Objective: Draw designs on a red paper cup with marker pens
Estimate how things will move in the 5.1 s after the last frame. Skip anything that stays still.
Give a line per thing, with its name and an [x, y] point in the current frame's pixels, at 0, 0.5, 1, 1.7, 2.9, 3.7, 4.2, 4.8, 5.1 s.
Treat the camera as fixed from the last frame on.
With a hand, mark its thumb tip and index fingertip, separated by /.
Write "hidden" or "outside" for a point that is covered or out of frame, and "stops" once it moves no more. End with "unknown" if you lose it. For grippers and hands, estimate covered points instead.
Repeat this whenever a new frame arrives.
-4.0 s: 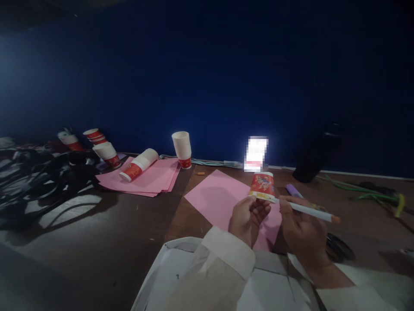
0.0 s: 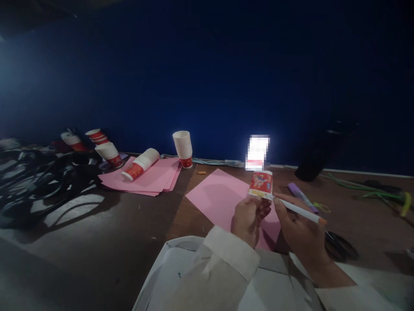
white marker with orange cap: [298, 210] [298, 209] [302, 210] [301, 209] [304, 210] [305, 210] [308, 212] [305, 209] [305, 209]

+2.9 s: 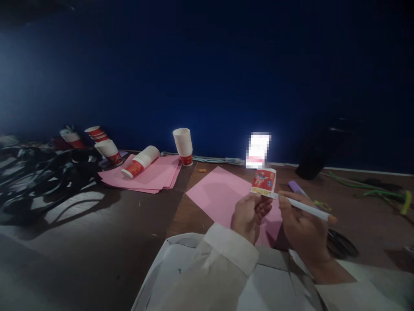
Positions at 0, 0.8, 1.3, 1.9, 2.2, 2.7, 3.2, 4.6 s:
white marker with orange cap: [305, 207] [306, 207] [309, 210] [306, 206] [306, 207] [305, 209] [298, 203] [306, 217]
left hand: [260, 195]/[264, 193] [259, 193]/[262, 193] [259, 193]/[263, 192] [258, 192]/[261, 192] [258, 193]/[262, 192] [258, 191]/[261, 191] [262, 188]/[261, 190] [281, 198]/[276, 195]
right hand: [282, 197]/[278, 196] [281, 198]/[277, 197] [283, 198]/[279, 194] [282, 197]/[279, 197] [283, 198]/[279, 197] [282, 198]/[278, 194] [278, 195]/[277, 192] [271, 198]/[277, 200]

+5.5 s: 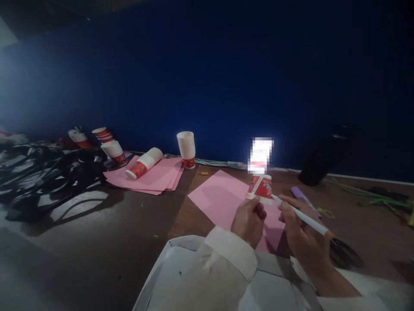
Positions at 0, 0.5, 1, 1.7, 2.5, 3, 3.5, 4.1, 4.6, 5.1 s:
red paper cup: [260, 189] [262, 190] [264, 190] [267, 191] stops
left hand: [259, 196]/[258, 198] [264, 198]/[264, 200] [268, 199]/[266, 201] stops

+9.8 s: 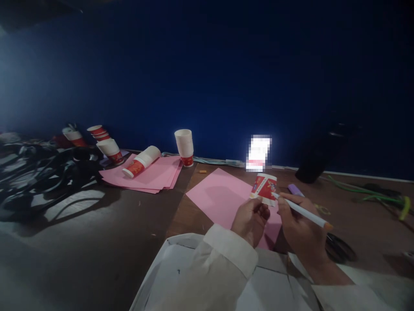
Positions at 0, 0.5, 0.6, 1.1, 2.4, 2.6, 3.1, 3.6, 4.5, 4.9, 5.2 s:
left hand: [260, 198]/[261, 196] [261, 198]/[262, 195] [261, 198]/[262, 196] [260, 197]/[261, 196] [261, 198]/[262, 196] [262, 198]/[263, 195] [262, 199]/[262, 197] [264, 199]/[264, 198] [267, 201]/[266, 199] [266, 199]/[266, 199] [269, 198]/[266, 199]

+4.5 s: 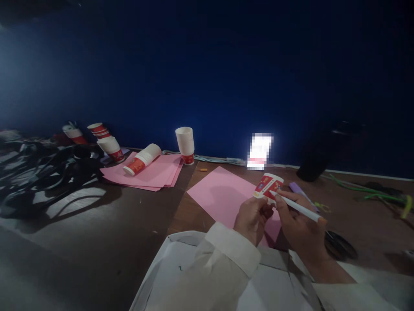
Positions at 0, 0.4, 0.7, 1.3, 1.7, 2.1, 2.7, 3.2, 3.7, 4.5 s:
white marker with orange cap: [299, 208] [299, 208] [297, 208] [298, 207] [303, 208] [311, 210] [307, 210] [306, 211] [301, 211] [297, 209]
left hand: [268, 199]/[268, 197] [268, 197]/[267, 197] [271, 196]/[267, 197] [270, 197]/[268, 197] [267, 198]/[267, 197] [266, 198]/[266, 196] [257, 193]/[259, 193] [261, 193]/[260, 192] [264, 193]/[266, 192] [263, 193]/[264, 192]

